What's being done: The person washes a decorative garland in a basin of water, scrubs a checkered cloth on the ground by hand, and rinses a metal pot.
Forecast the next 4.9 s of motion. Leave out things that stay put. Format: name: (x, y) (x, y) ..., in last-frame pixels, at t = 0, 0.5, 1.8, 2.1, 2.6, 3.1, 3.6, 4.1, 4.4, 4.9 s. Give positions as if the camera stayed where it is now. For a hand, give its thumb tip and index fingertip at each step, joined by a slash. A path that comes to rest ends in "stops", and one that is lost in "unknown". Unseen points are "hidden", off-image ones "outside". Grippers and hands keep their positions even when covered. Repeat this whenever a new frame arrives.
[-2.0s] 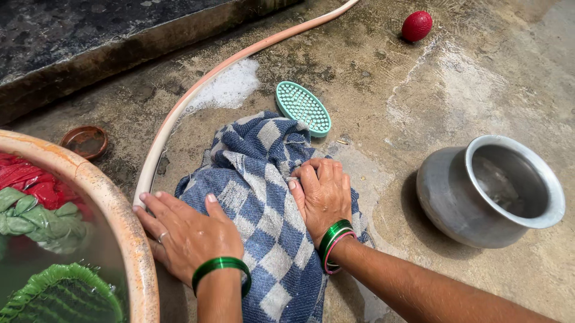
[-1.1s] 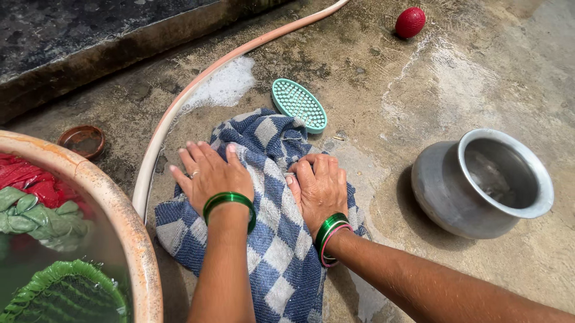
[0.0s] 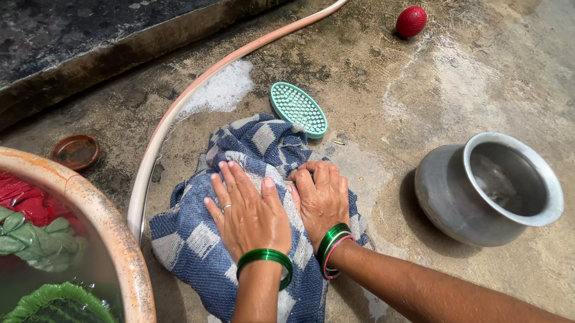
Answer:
blue and white checkered cloth: (261, 215) (257, 218) (263, 231) (258, 225) (266, 228) (262, 233) (260, 228) (257, 226) (255, 222) (254, 227)
left hand: (267, 181)/(229, 165) (304, 235)/(259, 209) (238, 181)/(193, 171) (270, 234)/(217, 212) (264, 222)/(216, 207) (222, 192)/(174, 183) (292, 207)/(254, 181) (314, 204)/(292, 171) (297, 141)/(273, 127) (315, 226)/(278, 194)
right hand: (290, 186)/(293, 177) (291, 184)/(295, 177) (288, 191)/(294, 186) (289, 188)/(295, 183) (292, 185)/(298, 182) (284, 195)/(289, 189) (295, 187)/(297, 179) (289, 194)/(294, 180) (291, 192)/(301, 162) (292, 187)/(296, 179)

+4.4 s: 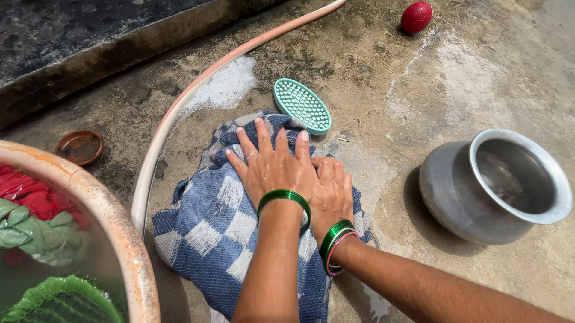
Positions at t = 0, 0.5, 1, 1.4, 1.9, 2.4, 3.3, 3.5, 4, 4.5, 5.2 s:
blue and white checkered cloth: (259, 215) (259, 220) (269, 217) (261, 220) (267, 219) (263, 219) (265, 217) (261, 229) (269, 227) (262, 227) (260, 220)
left hand: (302, 134)/(277, 121) (320, 220)/(283, 187) (249, 146)/(215, 138) (296, 200)/(241, 188) (281, 226)/(233, 207) (269, 200)/(216, 183) (265, 197)/(215, 186) (309, 273)/(247, 246) (246, 181)/(198, 171) (277, 171)/(226, 162) (286, 159)/(238, 150)
right hand: (295, 186)/(306, 156) (296, 181)/(301, 173) (297, 183)/(302, 176) (299, 184)/(303, 176) (295, 182)/(299, 175) (296, 179)/(301, 173) (297, 176)/(302, 170) (296, 181)/(301, 176) (292, 185)/(298, 179) (296, 184)/(301, 177) (296, 176)/(304, 172)

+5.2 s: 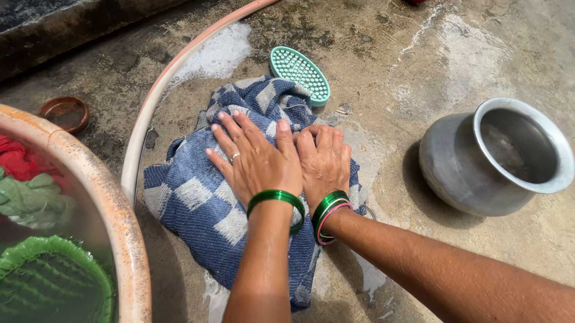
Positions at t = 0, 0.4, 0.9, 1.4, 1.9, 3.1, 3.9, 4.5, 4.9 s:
left hand: (282, 123)/(232, 111) (306, 140)/(262, 118) (291, 77)/(250, 65) (254, 192)/(207, 163) (278, 203)/(220, 184) (254, 99)/(205, 92) (313, 162)/(253, 144) (326, 205)/(274, 176) (252, 101)/(208, 92)

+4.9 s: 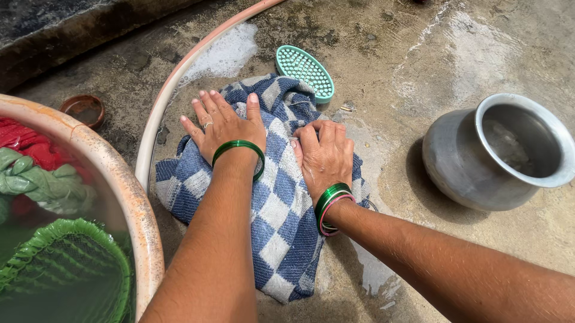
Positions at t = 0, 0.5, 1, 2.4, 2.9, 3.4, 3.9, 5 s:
blue and white checkered cloth: (265, 181) (256, 179) (262, 180) (257, 179) (261, 187) (259, 174) (252, 177) (261, 178)
left hand: (252, 98)/(210, 90) (303, 169)/(257, 145) (278, 188)/(229, 164) (302, 224)/(239, 201) (253, 142)/(196, 142) (271, 162)/(215, 148) (311, 220)/(246, 195) (263, 85)/(235, 72)

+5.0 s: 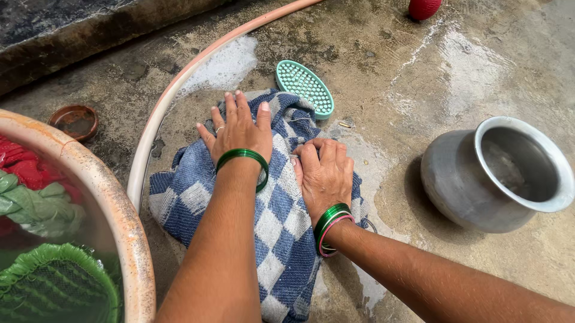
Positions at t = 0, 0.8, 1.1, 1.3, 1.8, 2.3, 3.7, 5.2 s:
blue and white checkered cloth: (262, 197) (260, 204) (251, 196) (257, 199) (256, 194) (253, 208) (258, 208) (285, 300)
left hand: (265, 105)/(237, 91) (262, 118)/(228, 103) (323, 211)/(284, 174) (279, 138)/(247, 118) (305, 218)/(265, 184) (292, 198)/(243, 171) (256, 182)/(209, 167) (194, 281)/(239, 258)
right hand: (296, 161)/(299, 153) (297, 162)/(300, 156) (299, 161)/(302, 154) (296, 157)/(302, 152) (299, 159)/(303, 153) (296, 165)/(299, 156) (295, 163)/(300, 158) (254, 185)/(275, 135)

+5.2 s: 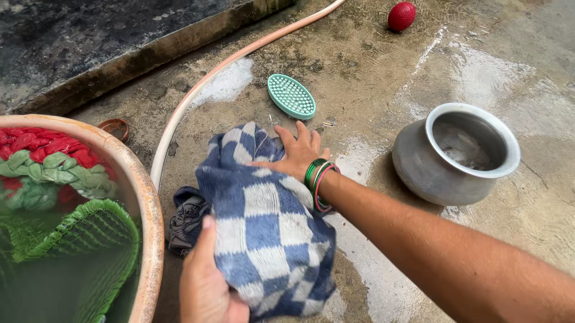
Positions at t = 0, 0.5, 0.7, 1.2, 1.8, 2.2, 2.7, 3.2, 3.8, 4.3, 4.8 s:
blue and white checkered cloth: (261, 223) (259, 253) (247, 272) (223, 297) (223, 297) (223, 297) (223, 297) (223, 297) (249, 296) (266, 258) (251, 232)
left hand: (201, 218)/(234, 209) (239, 231)/(204, 236) (231, 271)/(217, 289) outside/(14, 263) outside/(1, 261) (60, 205)/(89, 194) (25, 247)/(49, 230) (40, 282)/(49, 265) (240, 204)/(229, 184) (224, 166)/(210, 163) (221, 161)/(219, 178)
right hand: (248, 165)/(265, 131) (243, 199)/(233, 151) (220, 222)/(194, 171) outside (76, 223)/(49, 239) (165, 148)/(131, 140) (59, 184)/(52, 178) (67, 241)/(48, 251) (240, 169)/(239, 155) (233, 164)/(237, 156) (237, 165)/(249, 174)

